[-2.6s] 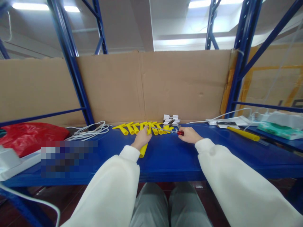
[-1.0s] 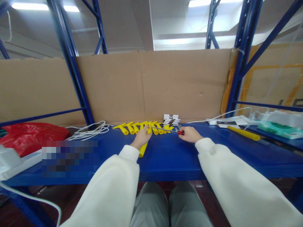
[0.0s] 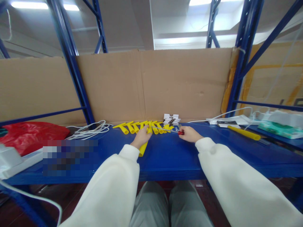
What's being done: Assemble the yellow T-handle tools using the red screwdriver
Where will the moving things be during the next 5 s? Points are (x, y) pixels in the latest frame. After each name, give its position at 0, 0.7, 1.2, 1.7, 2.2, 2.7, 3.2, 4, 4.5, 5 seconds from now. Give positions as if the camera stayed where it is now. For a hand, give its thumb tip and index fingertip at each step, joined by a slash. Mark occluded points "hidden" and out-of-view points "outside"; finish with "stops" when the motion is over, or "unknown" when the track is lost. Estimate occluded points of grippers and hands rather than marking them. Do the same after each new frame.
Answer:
yellow T-handle tool: (145, 142) (145, 142) (145, 141) (147, 139) (153, 139) (154, 139) (153, 140) (153, 140) (163, 134) hidden
left hand: (150, 132)/(150, 127) (150, 133)/(149, 127) (149, 132)/(148, 125) (152, 131)/(151, 124) (160, 134)/(163, 125) (160, 134)/(164, 125) (159, 132)/(160, 124) (160, 131)/(158, 122) (168, 125)/(168, 123) unknown
right hand: (180, 134)/(180, 135) (181, 136)/(180, 135) (179, 137)/(179, 136) (177, 138)/(176, 138) (167, 130)/(166, 131) (166, 128)/(165, 132) (167, 128)/(167, 132) (179, 128)/(179, 131) (181, 128)/(180, 130) (184, 126)/(182, 128)

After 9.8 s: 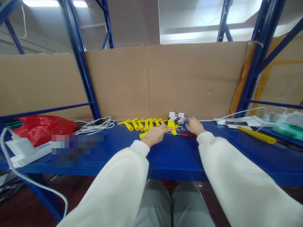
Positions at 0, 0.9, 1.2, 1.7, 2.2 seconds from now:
left hand: (163, 131)/(172, 128) (164, 132)/(174, 125) (164, 130)/(170, 122) (158, 127)/(162, 121) (159, 128)/(163, 123)
right hand: (186, 124)/(185, 120) (177, 123)/(171, 123) (180, 121)/(176, 123) (177, 127)/(177, 126) (173, 126)/(172, 126)

